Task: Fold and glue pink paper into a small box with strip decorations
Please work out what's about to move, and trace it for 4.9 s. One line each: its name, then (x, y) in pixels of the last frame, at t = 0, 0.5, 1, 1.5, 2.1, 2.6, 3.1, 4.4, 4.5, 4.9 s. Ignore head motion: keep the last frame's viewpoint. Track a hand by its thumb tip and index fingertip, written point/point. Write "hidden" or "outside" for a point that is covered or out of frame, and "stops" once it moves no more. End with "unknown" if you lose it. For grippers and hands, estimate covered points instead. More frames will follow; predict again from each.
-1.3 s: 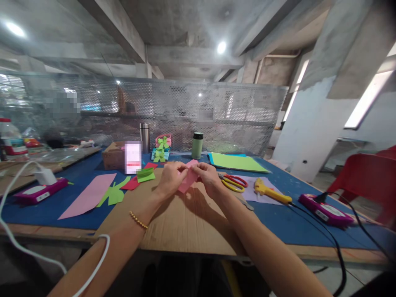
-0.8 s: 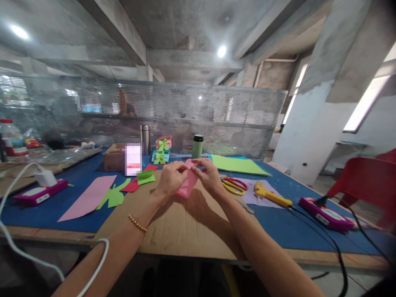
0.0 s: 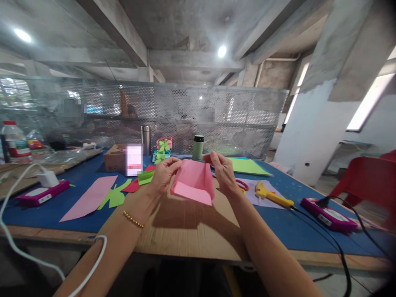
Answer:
right hand: (210, 151)/(203, 159) (201, 165)/(201, 172) (200, 166)/(204, 174) (199, 168)/(202, 176) (206, 156)/(201, 166) (197, 166)/(195, 169) (192, 168)/(188, 165) (199, 166)/(193, 166) (226, 164)/(220, 165) (278, 197)/(278, 199)

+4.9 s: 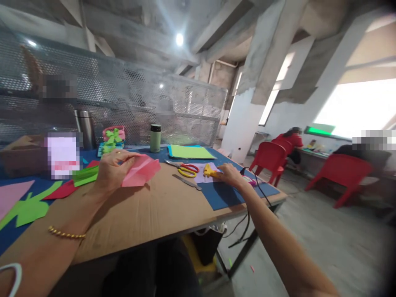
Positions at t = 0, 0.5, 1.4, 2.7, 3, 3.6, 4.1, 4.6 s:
yellow hot glue gun: (211, 172) (207, 170) (168, 148) (162, 155) (164, 154) (163, 155) (164, 155) (170, 151)
right hand: (217, 172)/(217, 173) (210, 171)/(211, 173) (174, 155)/(166, 160) (168, 162)/(165, 169) (169, 161)/(167, 169) (169, 161)/(166, 168) (170, 161)/(167, 168) (175, 158)/(170, 164)

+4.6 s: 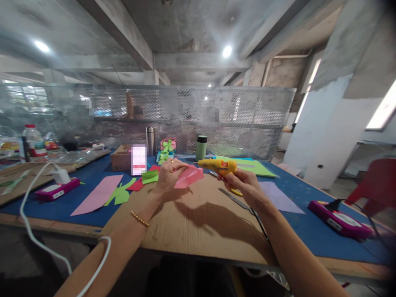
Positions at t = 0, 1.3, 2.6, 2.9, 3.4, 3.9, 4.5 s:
folded pink paper box: (187, 177) (186, 174) (189, 182) (189, 182) (190, 185) (191, 183) (188, 176)
yellow hot glue gun: (222, 167) (223, 166) (270, 195) stops
left hand: (186, 166)/(189, 167) (184, 164)/(187, 164) (189, 166)/(189, 166) (190, 167)/(191, 167) (190, 167)/(192, 167) (189, 166)/(191, 165) (182, 160)/(180, 159)
right hand: (225, 174)/(219, 180) (226, 172)/(221, 179) (191, 164)/(192, 167) (191, 165)/(194, 168) (192, 167)/(195, 168) (195, 163)/(196, 164) (202, 167)/(199, 168)

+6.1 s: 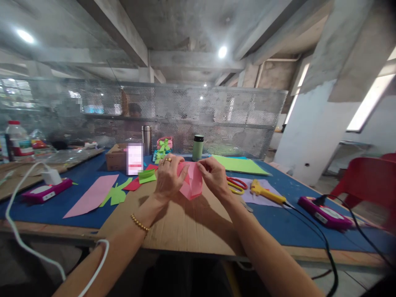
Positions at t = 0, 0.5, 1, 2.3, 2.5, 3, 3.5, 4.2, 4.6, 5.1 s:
folded pink paper box: (191, 180) (185, 185) (185, 185) (196, 172) (195, 177) (192, 172) (191, 174) (190, 177) (189, 178) (190, 174)
left hand: (189, 166)/(186, 163) (192, 167)/(189, 168) (193, 171)/(191, 172) (182, 160)/(184, 160) (193, 171)/(191, 170) (173, 162)/(173, 152) (186, 164)/(186, 164) (190, 167)/(188, 169) stops
right hand: (200, 164)/(198, 168) (196, 165)/(192, 166) (199, 173)/(190, 168) (204, 163)/(202, 164) (199, 165)/(196, 167) (201, 164)/(198, 166) (200, 165)/(198, 167) (194, 166)/(193, 168) stops

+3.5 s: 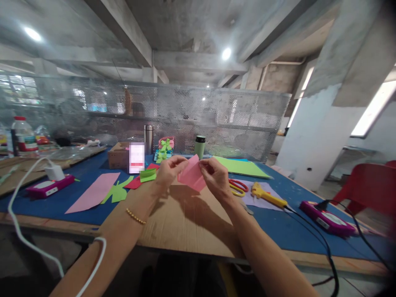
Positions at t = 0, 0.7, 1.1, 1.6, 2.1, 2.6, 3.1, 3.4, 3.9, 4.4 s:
folded pink paper box: (192, 174) (191, 177) (191, 178) (191, 174) (194, 175) (194, 176) (194, 176) (195, 177) (195, 178) (190, 183)
left hand: (188, 164)/(188, 164) (191, 167)/(190, 169) (190, 167)/(188, 171) (193, 168)/(191, 171) (193, 170)/(192, 173) (194, 170)/(192, 172) (196, 172)/(196, 168) (196, 172)/(199, 169) (196, 171)/(200, 169) (191, 167)/(195, 166)
right hand: (202, 165)/(199, 167) (196, 167)/(194, 168) (195, 167)/(192, 169) (197, 168)/(195, 170) (198, 168)/(197, 170) (198, 168)/(199, 172) (198, 171)/(202, 174) (198, 172)/(204, 175) (199, 172)/(202, 174) (196, 167)/(197, 163)

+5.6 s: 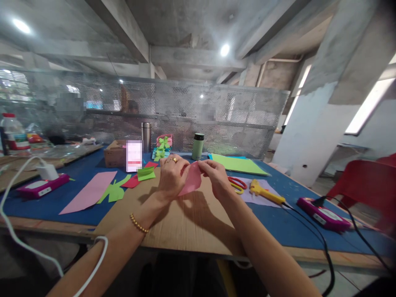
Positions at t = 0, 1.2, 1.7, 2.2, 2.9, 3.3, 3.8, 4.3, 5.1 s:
folded pink paper box: (191, 179) (194, 182) (192, 184) (192, 187) (196, 187) (197, 184) (192, 186) (192, 181) (193, 179)
left hand: (190, 165)/(189, 167) (193, 169)/(191, 171) (194, 171)/(191, 173) (195, 170)/(195, 169) (196, 169)/(196, 171) (198, 165)/(197, 168) (190, 168)/(191, 171) (193, 164)/(193, 167) (193, 163)/(193, 167)
right hand: (199, 161)/(199, 169) (197, 170)/(198, 172) (193, 165)/(190, 165) (193, 165)/(190, 164) (202, 171)/(202, 174) (199, 169)/(201, 175) (199, 173)/(197, 179) (197, 169)/(194, 172) (199, 166)/(197, 168)

